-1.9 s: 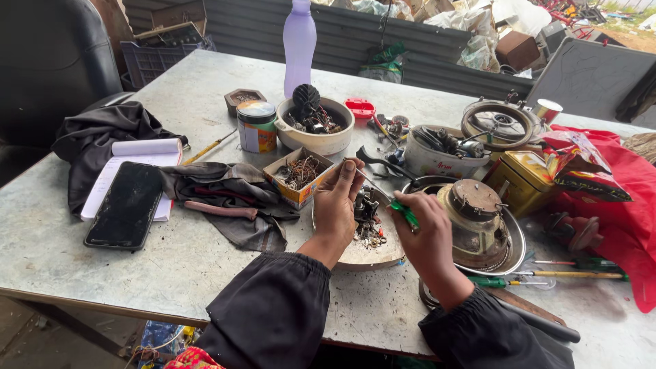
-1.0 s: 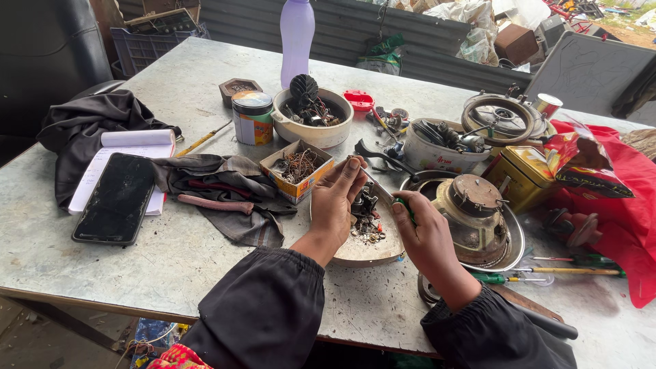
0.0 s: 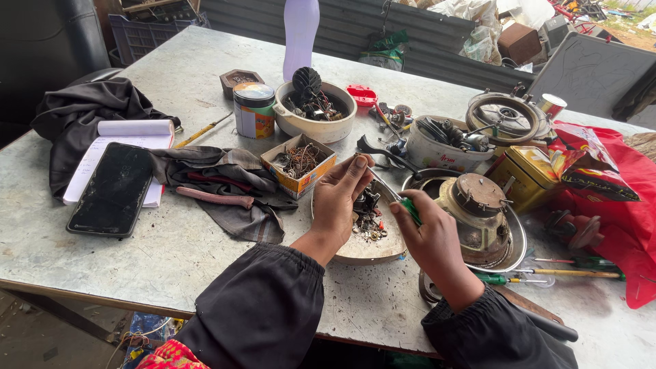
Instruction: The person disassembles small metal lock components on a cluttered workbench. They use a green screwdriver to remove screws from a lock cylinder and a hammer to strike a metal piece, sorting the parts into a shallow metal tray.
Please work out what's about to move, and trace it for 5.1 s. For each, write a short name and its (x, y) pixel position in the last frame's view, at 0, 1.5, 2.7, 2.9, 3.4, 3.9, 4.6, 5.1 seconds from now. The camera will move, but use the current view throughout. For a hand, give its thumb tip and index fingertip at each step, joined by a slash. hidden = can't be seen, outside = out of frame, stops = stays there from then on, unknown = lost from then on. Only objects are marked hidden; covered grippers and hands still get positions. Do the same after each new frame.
green-handled screwdriver: (399, 199) (400, 197) (409, 205) (412, 205) (416, 199) (416, 205) (417, 202) (424, 207)
small metal lock cylinder: (364, 162) (363, 164) (392, 204) (391, 206) (399, 205) (400, 208) (331, 171) hidden
left hand: (360, 162)/(366, 159) (357, 160)/(364, 158) (387, 209)/(389, 197) (389, 209)/(387, 197) (394, 205)/(397, 198) (399, 212)/(397, 204) (343, 174)/(341, 166) (289, 166)/(279, 161)
right hand: (396, 206)/(403, 195) (399, 205)/(402, 195) (395, 217)/(397, 200) (397, 214)/(397, 205) (406, 206)/(403, 205) (405, 210)/(406, 197) (406, 208)/(412, 197) (415, 212)/(424, 191)

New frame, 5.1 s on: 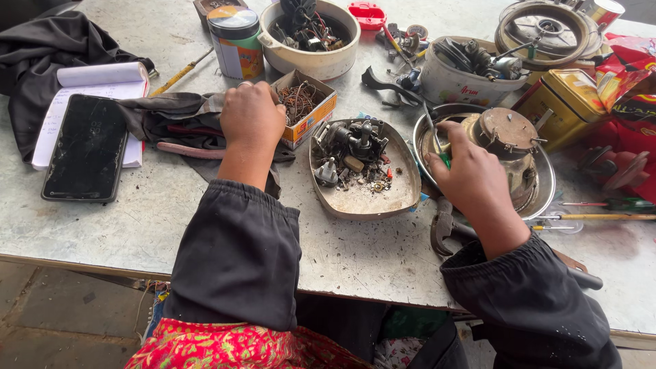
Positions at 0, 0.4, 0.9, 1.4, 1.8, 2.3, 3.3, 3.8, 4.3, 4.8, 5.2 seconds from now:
green-handled screwdriver: (440, 150) (417, 157) (435, 178) stops
left hand: (282, 107)/(270, 101) (379, 154)/(377, 145) (382, 190)/(381, 181) (381, 190)/(383, 180) (382, 189)/(384, 178) (383, 189)/(384, 180) (416, 158)/(420, 154) (290, 97)/(283, 97) (279, 106)/(271, 101) (295, 96)/(286, 90) (306, 78)/(303, 75)
right hand: (429, 157)/(441, 130) (404, 171)/(410, 164) (498, 128)/(506, 126) (518, 138)/(523, 132) (529, 150)/(540, 143) (526, 162)/(537, 153) (462, 177)/(461, 157) (507, 216)/(524, 209) (540, 178)/(548, 179) (610, 214)/(615, 213) (558, 354)/(565, 348)

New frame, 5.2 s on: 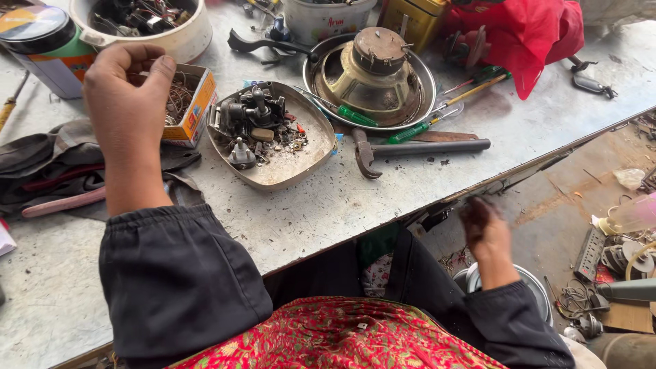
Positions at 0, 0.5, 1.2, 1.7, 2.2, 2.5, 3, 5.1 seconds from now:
left hand: (169, 55)/(162, 53) (172, 63)/(166, 62) (379, 175)/(385, 167) (186, 71)/(178, 66) (189, 86)/(167, 71) (187, 87)/(166, 72) (189, 89)/(172, 74) unknown
right hand: (479, 203)/(482, 196) (462, 206)/(459, 196) (391, 176)/(398, 166) (498, 188)/(499, 187) (458, 204)/(451, 198) (454, 207)/(450, 204) (439, 211)/(440, 199) (631, 351)/(632, 344)

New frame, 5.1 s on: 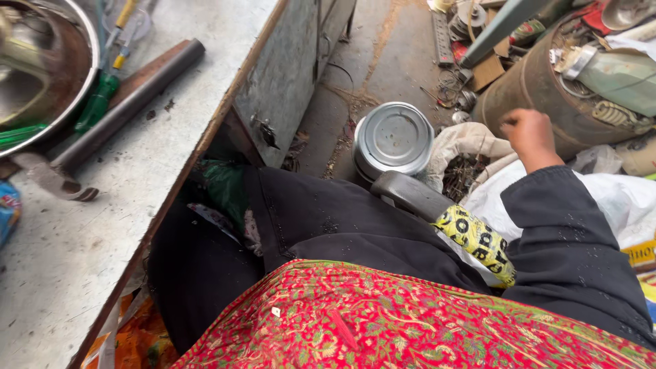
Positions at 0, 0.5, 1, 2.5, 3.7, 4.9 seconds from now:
right hand: (504, 123)/(502, 116) (303, 69)/(294, 50) outside (6, 217)/outside outside outside

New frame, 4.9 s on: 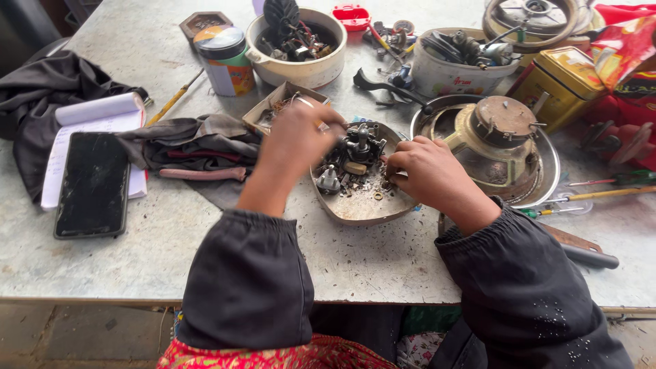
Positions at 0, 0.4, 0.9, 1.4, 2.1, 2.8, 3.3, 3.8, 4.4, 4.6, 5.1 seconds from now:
small dark metal lock part: hidden hidden hidden (385, 160) (382, 164) (390, 148) (389, 143) stops
left hand: (337, 136)/(338, 126) (375, 178)/(372, 170) (368, 182)/(368, 174) (375, 167)/(378, 160) (378, 164)/(377, 159) (390, 152)/(382, 145) (387, 144)/(382, 140) (389, 136)/(384, 136) stops
right hand: (393, 180)/(387, 167) (396, 180)/(385, 166) (389, 184)/(377, 163) (395, 166)/(390, 156) (398, 179)/(387, 170) (394, 152)/(392, 142) (393, 145)/(395, 143) stops

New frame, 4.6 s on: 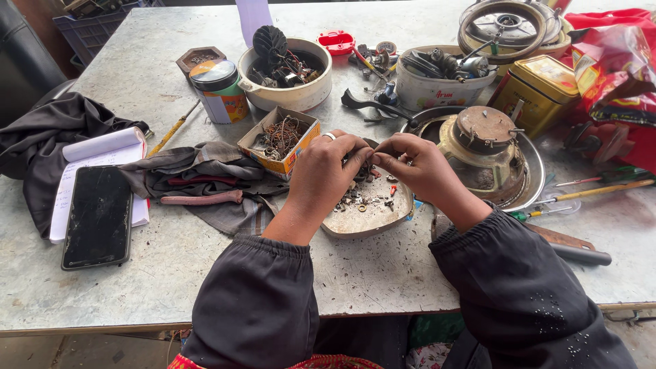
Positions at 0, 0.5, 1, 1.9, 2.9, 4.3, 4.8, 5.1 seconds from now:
left hand: (372, 152)/(366, 149) (370, 153)/(364, 151) (370, 152)/(365, 152) (364, 143)/(362, 142) (367, 145)/(366, 136) (377, 158)/(376, 142) stops
right hand: (375, 161)/(375, 157) (375, 161)/(377, 156) (376, 162)/(377, 155) (388, 143)/(376, 143) (382, 151)/(380, 146) (456, 119)/(458, 111) (500, 105)/(506, 92) outside

